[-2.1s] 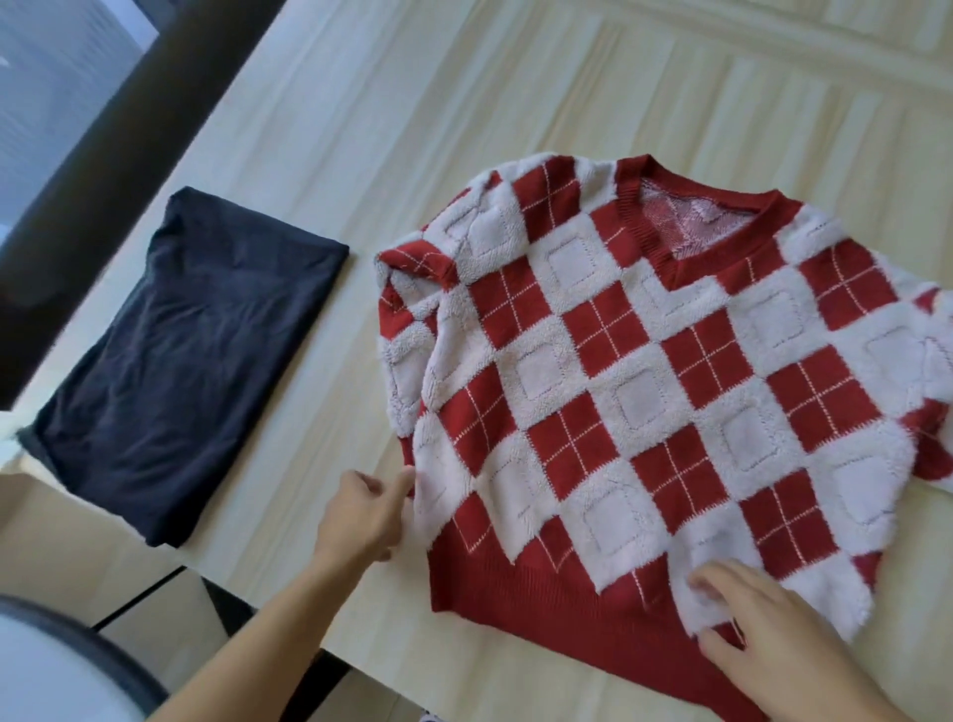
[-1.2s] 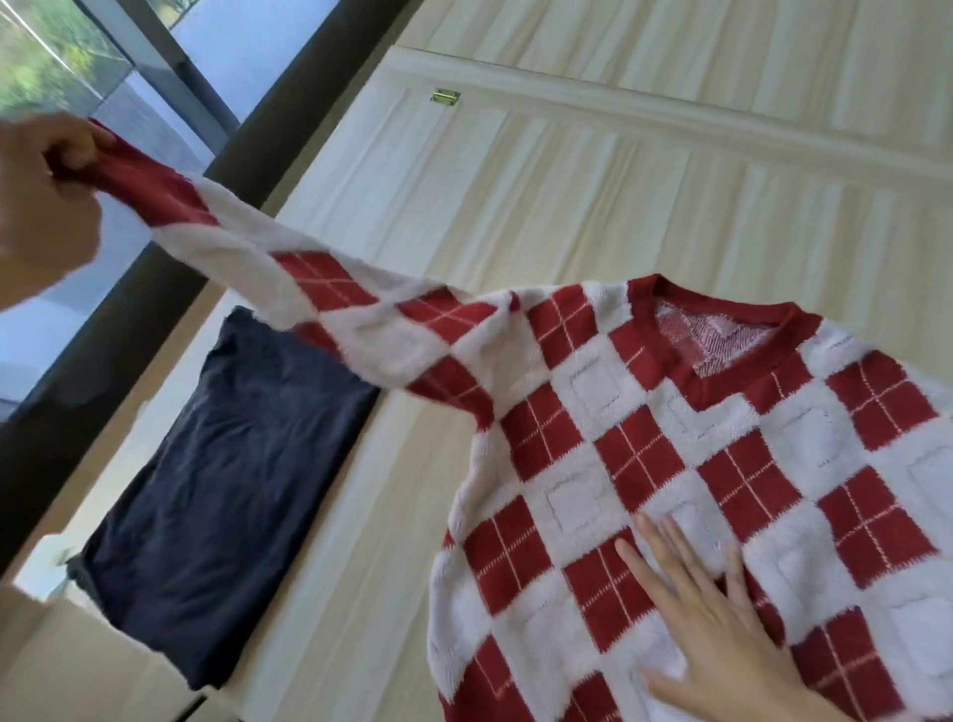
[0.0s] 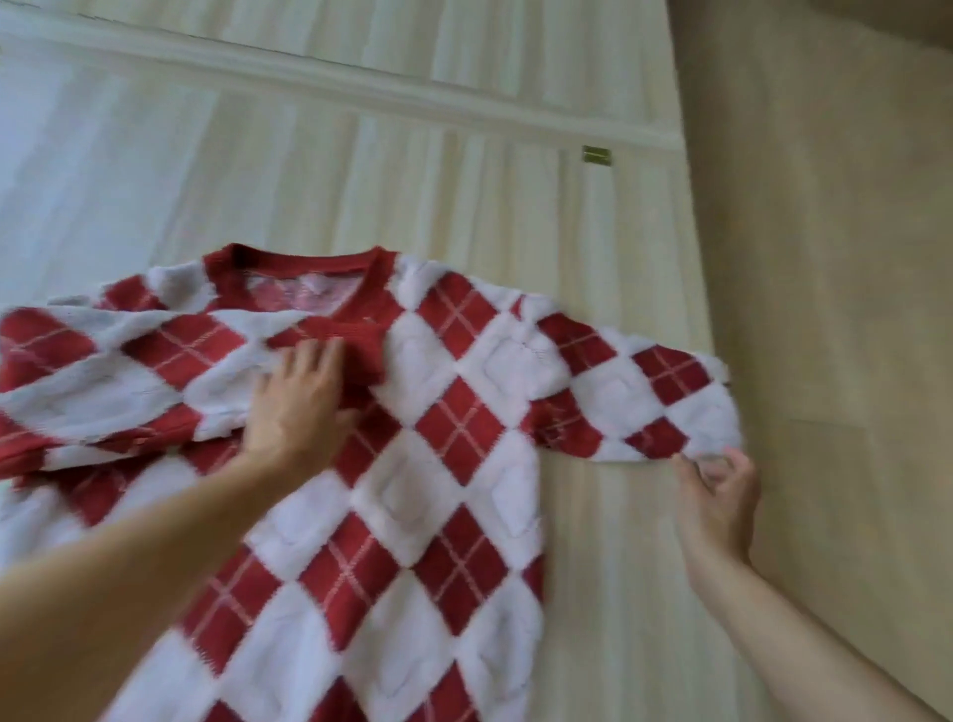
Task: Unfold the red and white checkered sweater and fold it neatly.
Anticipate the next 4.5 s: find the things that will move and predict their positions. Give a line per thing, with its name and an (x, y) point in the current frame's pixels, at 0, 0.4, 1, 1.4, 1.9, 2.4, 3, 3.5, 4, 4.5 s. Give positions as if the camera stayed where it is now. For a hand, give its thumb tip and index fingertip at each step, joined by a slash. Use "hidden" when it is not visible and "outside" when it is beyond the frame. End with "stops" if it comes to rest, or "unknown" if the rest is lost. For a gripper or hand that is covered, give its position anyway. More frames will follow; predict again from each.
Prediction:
red and white argyle sweater: (305, 499) (300, 491) (314, 499) (281, 504) (296, 514) (301, 525) (328, 514) (335, 511) outside outside
left hand: (352, 409)/(335, 354) (385, 384)/(376, 378) (523, 464)/(532, 396) (420, 510)/(438, 485) (209, 387)/(164, 293) (167, 353)/(144, 316) (89, 633)/(98, 552) (76, 547)/(57, 543) outside outside
right hand: (679, 452)/(717, 449) (740, 419)/(702, 458) (769, 283)/(804, 203) (257, 399)/(213, 347) (377, 365)/(389, 305) (424, 356)/(444, 318) (415, 660)/(437, 591) (423, 520)/(456, 491) outside outside

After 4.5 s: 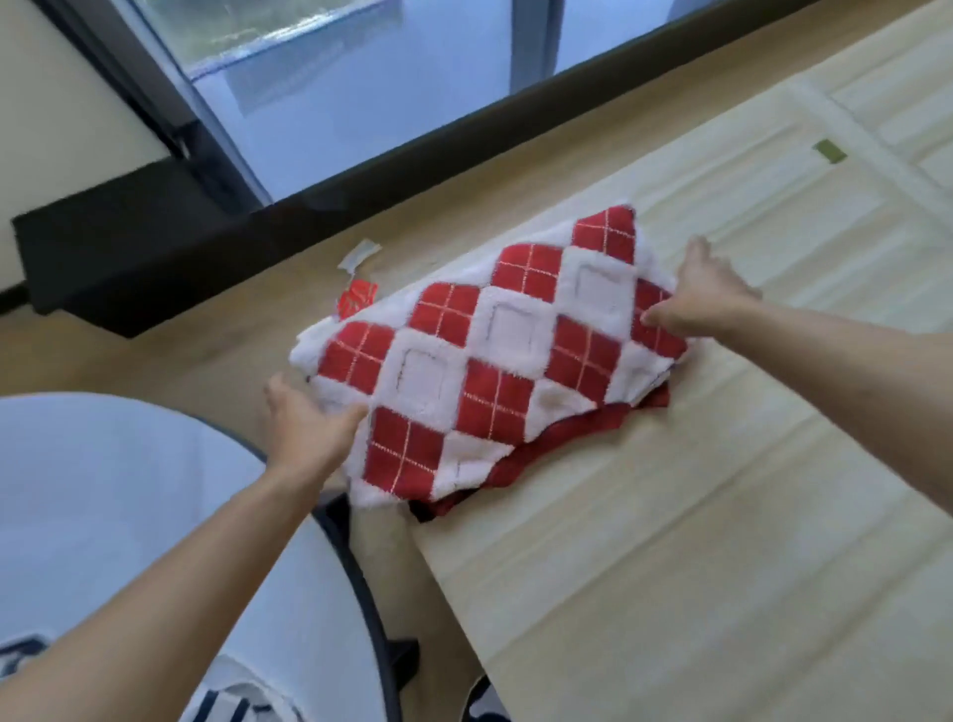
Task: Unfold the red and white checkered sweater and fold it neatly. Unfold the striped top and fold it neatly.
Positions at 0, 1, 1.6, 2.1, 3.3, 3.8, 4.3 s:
red and white argyle sweater: (503, 357) (521, 369) (521, 369) (521, 369) (521, 369) (521, 369) hidden
black and white striped top: (231, 700) outside hidden hidden hidden hidden hidden
left hand: (373, 404)/(303, 382) outside unknown
right hand: (637, 314)/(695, 241) outside unknown

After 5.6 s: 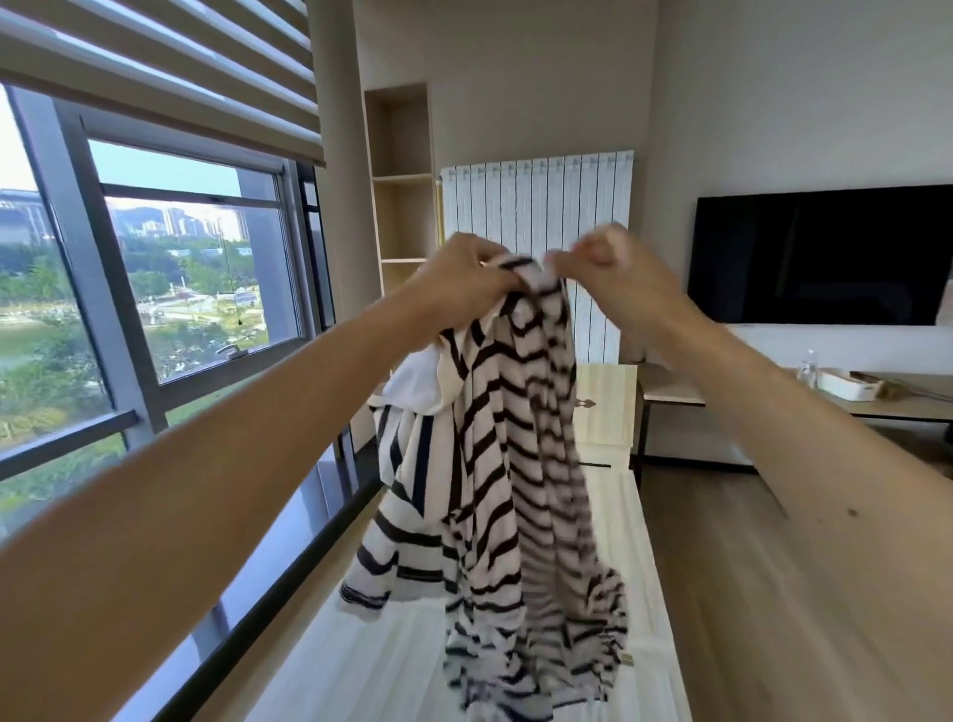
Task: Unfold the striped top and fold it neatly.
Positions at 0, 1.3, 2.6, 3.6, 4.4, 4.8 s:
black and white striped top: (499, 484) (528, 498) (522, 518) (522, 562) outside outside
left hand: (535, 277)/(520, 297) (400, 304)/(394, 321) (470, 202)/(472, 204) (357, 426)/(340, 407) unknown
right hand: (546, 258)/(562, 271) (655, 322)/(632, 297) (616, 466)/(617, 451) (693, 489)/(680, 474) unknown

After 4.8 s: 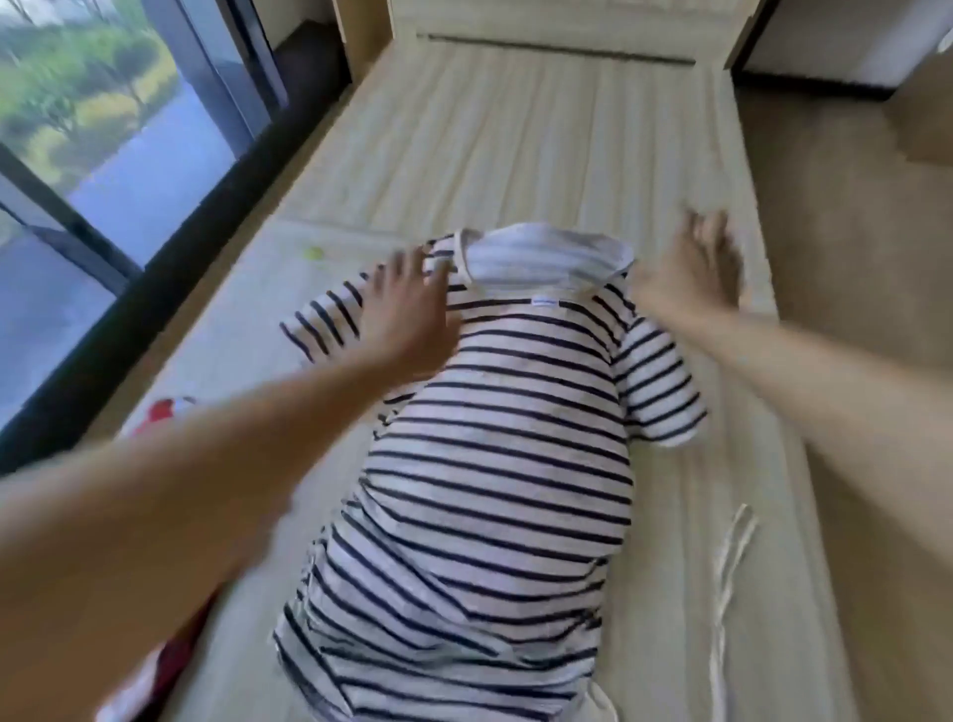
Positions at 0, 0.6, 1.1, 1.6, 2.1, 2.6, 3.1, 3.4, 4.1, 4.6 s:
black and white striped top: (484, 469) (484, 469) (484, 469) (481, 456) (485, 456) (494, 446) (478, 462) (478, 462) (498, 459) (500, 455)
left hand: (452, 313)/(441, 260) (461, 591)/(422, 534) (519, 516)/(489, 473) (529, 514)/(497, 469) (530, 508)/(494, 473) (526, 517)/(495, 471) (528, 513)/(494, 468) (521, 510)/(494, 467) (360, 367)/(347, 374) (486, 363)/(487, 351)
right hand: (629, 274)/(677, 215) (570, 575)/(610, 515) (658, 489)/(695, 472) (688, 357)/(693, 360) (670, 387)/(696, 375) (594, 324)/(612, 272) (565, 405)/(584, 370) (532, 481)/(542, 447) (520, 486)/(540, 448) (521, 485)/(541, 449)

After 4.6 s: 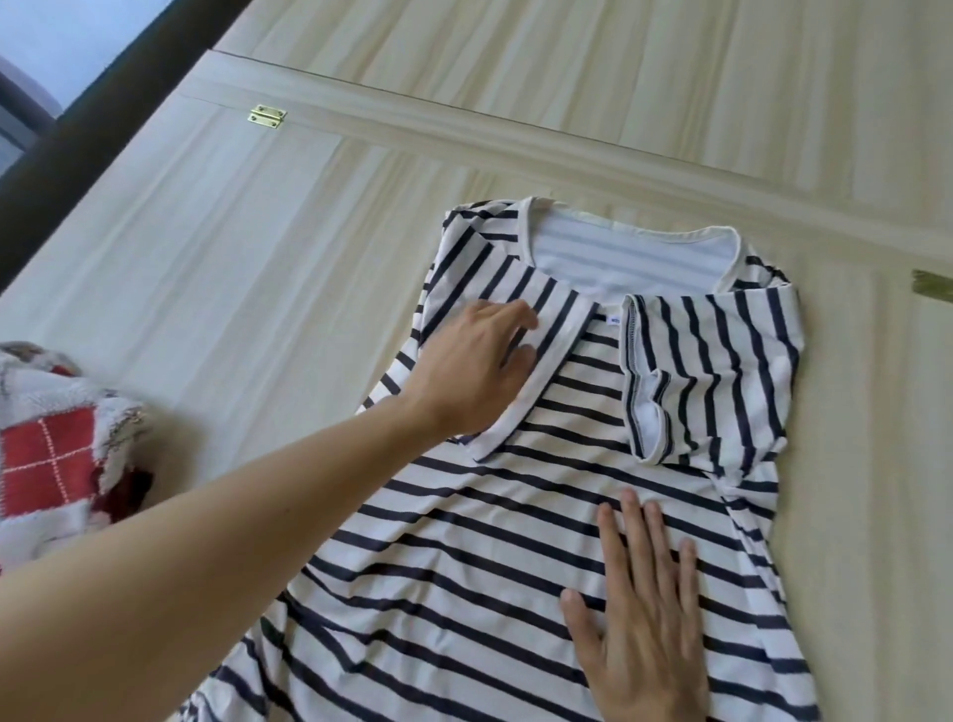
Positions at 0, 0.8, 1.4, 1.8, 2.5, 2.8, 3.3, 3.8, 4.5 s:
black and white striped top: (536, 506) (554, 487) (544, 489) (550, 572) outside outside outside outside outside
left hand: (532, 348)/(535, 322) (507, 337)/(500, 290) (505, 260)/(487, 258) (497, 361)/(492, 346) (241, 552)/(267, 542) outside outside/(480, 689) outside outside
right hand: (570, 578)/(610, 508) (688, 333)/(729, 277) (731, 320)/(750, 296) (721, 405)/(737, 385) outside outside outside outside outside

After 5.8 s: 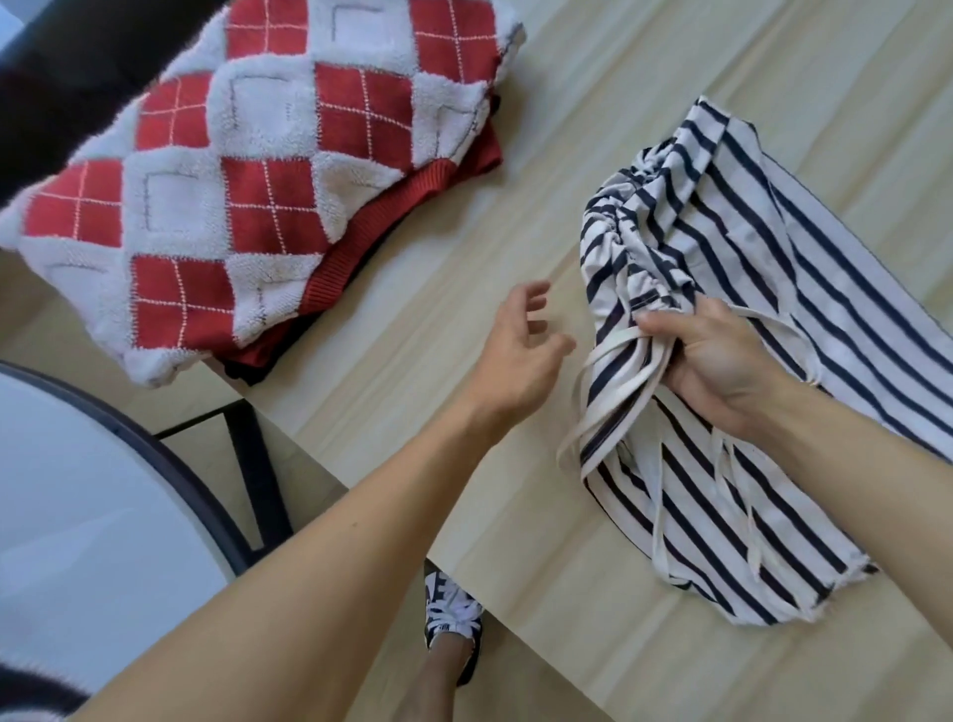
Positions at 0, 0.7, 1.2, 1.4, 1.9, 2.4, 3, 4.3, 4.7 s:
black and white striped top: (744, 372) (765, 372) (745, 379) (743, 376) (753, 380) (720, 378) (703, 383) (621, 456) (657, 402)
left hand: (573, 335)/(558, 285) (530, 285)/(536, 311) (533, 247)/(539, 229) (475, 260)/(486, 247) (560, 379)/(542, 394) (552, 346)/(480, 358) (618, 353)/(605, 295) (555, 585)/(580, 606) (660, 338)/(685, 331)
right hand: (632, 320)/(625, 299) (623, 315)/(640, 278) (488, 387)/(504, 381) (430, 440)/(434, 458) (411, 516)/(427, 518) (891, 386)/(866, 404) (760, 408)/(742, 379) outside/(759, 696) (913, 441)/(891, 441)

